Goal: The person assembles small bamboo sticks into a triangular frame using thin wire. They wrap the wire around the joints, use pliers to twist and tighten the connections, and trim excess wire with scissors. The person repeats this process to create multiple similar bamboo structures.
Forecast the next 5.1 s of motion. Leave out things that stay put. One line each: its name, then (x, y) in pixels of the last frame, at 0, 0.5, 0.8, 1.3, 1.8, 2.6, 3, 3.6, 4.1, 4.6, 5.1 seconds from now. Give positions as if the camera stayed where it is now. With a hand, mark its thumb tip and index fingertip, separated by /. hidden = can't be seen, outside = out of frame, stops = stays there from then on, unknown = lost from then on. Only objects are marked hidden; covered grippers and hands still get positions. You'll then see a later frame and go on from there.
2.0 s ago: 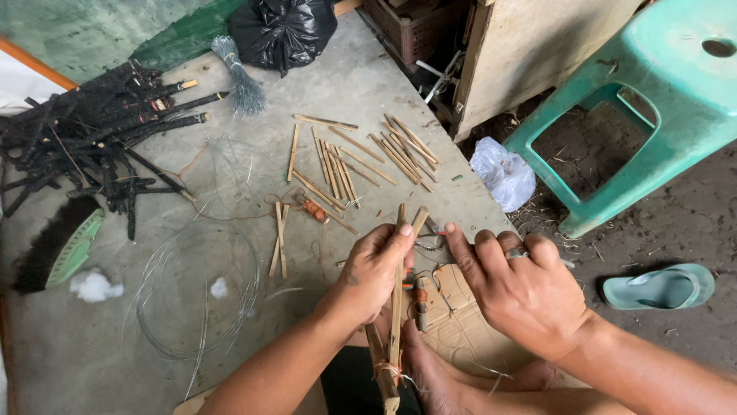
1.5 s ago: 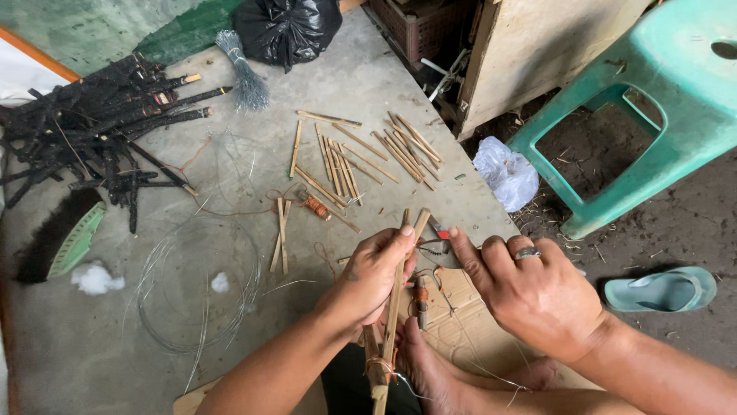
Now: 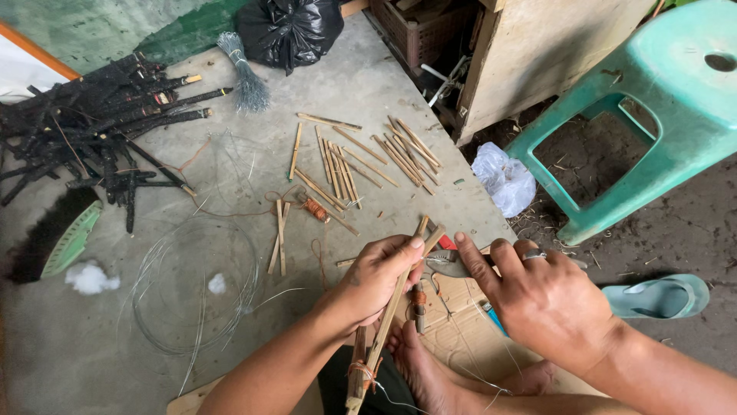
triangular bamboo stick frame: (383, 314) (377, 313) (378, 318) (386, 317) (388, 312) (381, 319) (387, 289) (381, 316) (380, 317) (392, 320) (389, 316)
gray metal pliers: (466, 264) (461, 264) (463, 270) (468, 270) (477, 254) (471, 281) (492, 334) (491, 278) (493, 270) (477, 263) (468, 265)
length of thin silver wire: (433, 259) (430, 258) (432, 265) (431, 269) (438, 257) (439, 277) (439, 272) (440, 265) (440, 267) (438, 263) (436, 260)
left hand: (419, 243)/(422, 266) (415, 243)/(415, 266) (417, 252)/(420, 272) (418, 254)/(435, 252) (417, 241)/(435, 255) (424, 256)/(429, 273) (427, 303)/(453, 284) (421, 251)/(429, 265) (422, 246)/(419, 269) (421, 243)/(421, 266) (417, 239)/(421, 261)
right hand: (510, 288)/(459, 233) (500, 284)/(455, 234) (512, 291)/(458, 238) (520, 288)/(455, 238) (523, 279)/(466, 220) (513, 312)/(488, 286) (508, 359)/(495, 358) (509, 296)/(488, 282) (508, 293)/(481, 274) (512, 282)/(460, 232) (502, 285)/(448, 235)

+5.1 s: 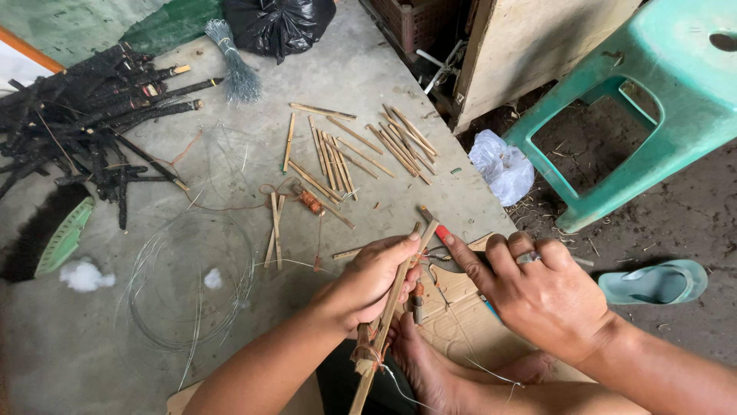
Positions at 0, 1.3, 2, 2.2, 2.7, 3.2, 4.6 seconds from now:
triangular bamboo stick frame: (387, 314) (385, 308) (392, 307) (391, 308) (380, 290) (266, 222) (348, 234)
gray metal pliers: (466, 262) (491, 245) (482, 249) (480, 249) (473, 238) (516, 301) (472, 329)
length of thin silver wire: (434, 257) (438, 258) (433, 248) (431, 249) (429, 242) (355, 263) (617, 165)
left hand: (415, 235)/(419, 258) (415, 237)/(429, 255) (412, 229)/(415, 253) (412, 230)/(414, 255) (406, 226)/(418, 224) (235, 207)/(269, 194) (316, 200)/(332, 188)
right hand: (501, 282)/(446, 232) (506, 269)/(486, 211) (505, 264)/(477, 215) (492, 264)/(465, 218) (518, 255)/(484, 208) (512, 313)/(517, 312) outside

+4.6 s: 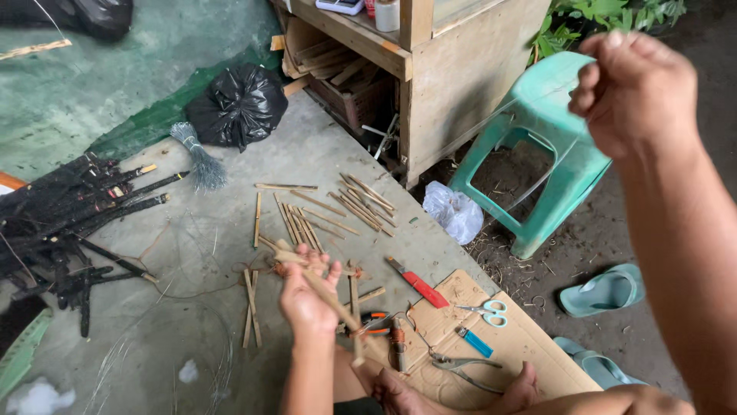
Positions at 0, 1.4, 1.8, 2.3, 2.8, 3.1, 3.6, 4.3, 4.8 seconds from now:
triangular bamboo stick frame: (322, 290) (407, 279) (406, 283) (419, 290) (382, 297) (403, 305) (357, 279) (311, 281) (305, 253)
length of thin silver wire: (524, 196) (448, 202) (452, 157) (485, 184) (427, 190) (392, 194) (436, 243) (443, 385) (407, 392)
left hand: (289, 263)/(303, 251) (356, 244)/(370, 234) (359, 250)/(374, 241) (378, 257)/(393, 249) (323, 270)/(354, 273) (367, 286)/(364, 274) (353, 269)/(322, 243) (283, 262)/(295, 248) (293, 245)/(298, 229)
right hand: (614, 37)/(591, 51) (408, 335)/(403, 354) (407, 336)/(400, 354) (408, 341)/(395, 359) (393, 357)/(376, 377) (378, 350)/(336, 367) (385, 362)/(359, 369) (471, 393)/(468, 393) (499, 384)/(506, 380)

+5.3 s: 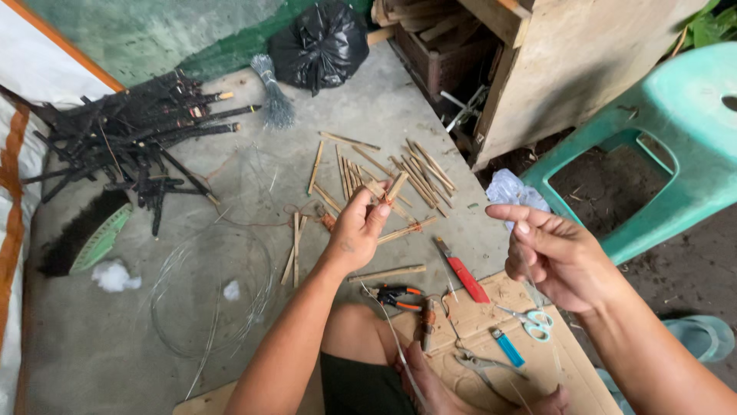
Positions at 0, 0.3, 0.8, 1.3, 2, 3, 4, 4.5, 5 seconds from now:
triangular bamboo stick frame: (386, 213) (385, 212) (343, 188) (382, 233) (426, 319) (402, 299) (440, 274) (423, 289) (426, 295)
length of thin silver wire: (530, 294) (508, 340) (544, 173) (459, 213) (458, 378) (479, 380) (419, 362) (423, 411) (436, 405)
left hand: (388, 207)/(391, 186) (395, 209)/(396, 184) (364, 171)/(354, 137) (410, 229)/(418, 213) (441, 294)/(448, 295) (452, 309)/(436, 306) (460, 305)/(453, 284) (457, 318)/(455, 312) (453, 332)/(455, 324)
right hand: (523, 225)/(496, 216) (462, 282)/(449, 267) (582, 209)/(563, 196) (477, 256)/(463, 247) (470, 316)/(464, 338) (473, 310)/(470, 310) (482, 299)/(479, 305) (477, 312)/(472, 312) (488, 344)/(480, 341)

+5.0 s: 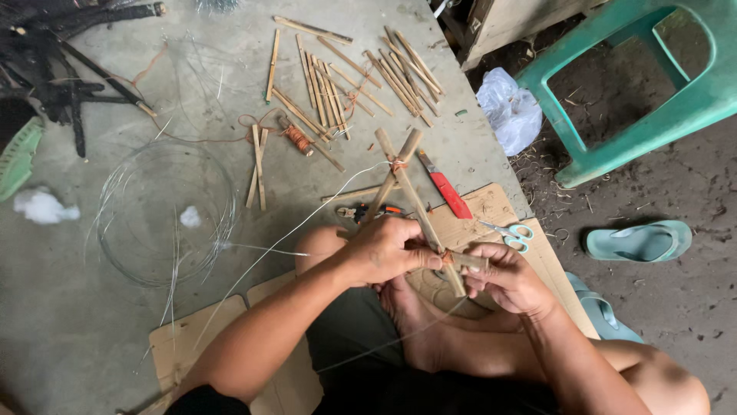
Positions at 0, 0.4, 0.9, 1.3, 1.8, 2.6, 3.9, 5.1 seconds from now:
triangular bamboo stick frame: (409, 219) (385, 195) (383, 200) (381, 186) (378, 191) (374, 190) (391, 206) (411, 175)
length of thin silver wire: (420, 329) (419, 307) (407, 299) (389, 305) (397, 320) (398, 322) (430, 313) (455, 183)
left hand: (439, 261)/(441, 250) (427, 239)/(420, 230) (421, 239)/(420, 226) (423, 215)/(416, 211) (431, 215)/(417, 209) (430, 208)/(418, 211) (421, 256)/(413, 247) (449, 169)/(445, 158)
right hand: (474, 264)/(466, 261) (456, 223)/(453, 232) (441, 206)/(434, 209) (441, 239)/(433, 234) (466, 228)/(454, 230) (454, 242)/(443, 241) (447, 241)/(447, 239) (466, 170)/(468, 169)

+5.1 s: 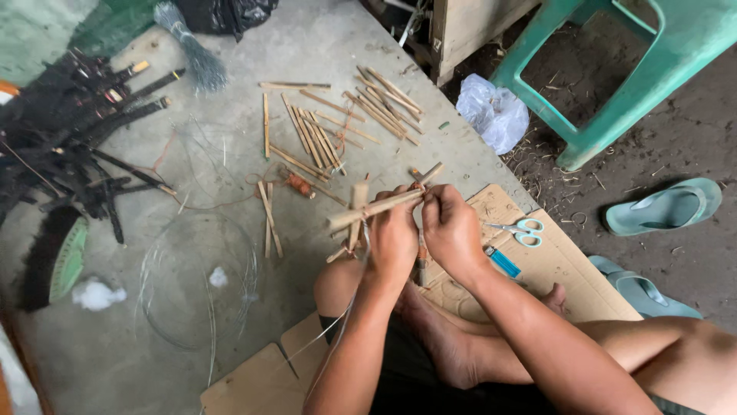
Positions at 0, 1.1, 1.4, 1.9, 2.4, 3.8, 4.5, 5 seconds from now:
triangular bamboo stick frame: (380, 213) (341, 271) (335, 277) (345, 279) (335, 275) (323, 253) (333, 228) (311, 230)
gray metal pliers: hidden (458, 317) (458, 317) (458, 317) (458, 317) (458, 317) (476, 304) (531, 316)
length of thin silver wire: (421, 213) (343, 232) (353, 232) (367, 233) hidden (376, 202) (373, 166) (352, 169)
left hand: (413, 202)/(408, 193) (345, 234)/(340, 196) (345, 244)/(326, 198) (353, 227)/(340, 186) (346, 233)/(332, 185) (339, 205)/(327, 158) (341, 169)/(332, 126) (311, 171)/(310, 134)
right hand: (428, 200)/(430, 199) (354, 233)/(351, 233) (361, 230)/(357, 229) (374, 226)/(367, 225) (371, 220)/(373, 216) (503, 184)/(499, 184) (492, 323)/(486, 304) (490, 292)/(482, 291)

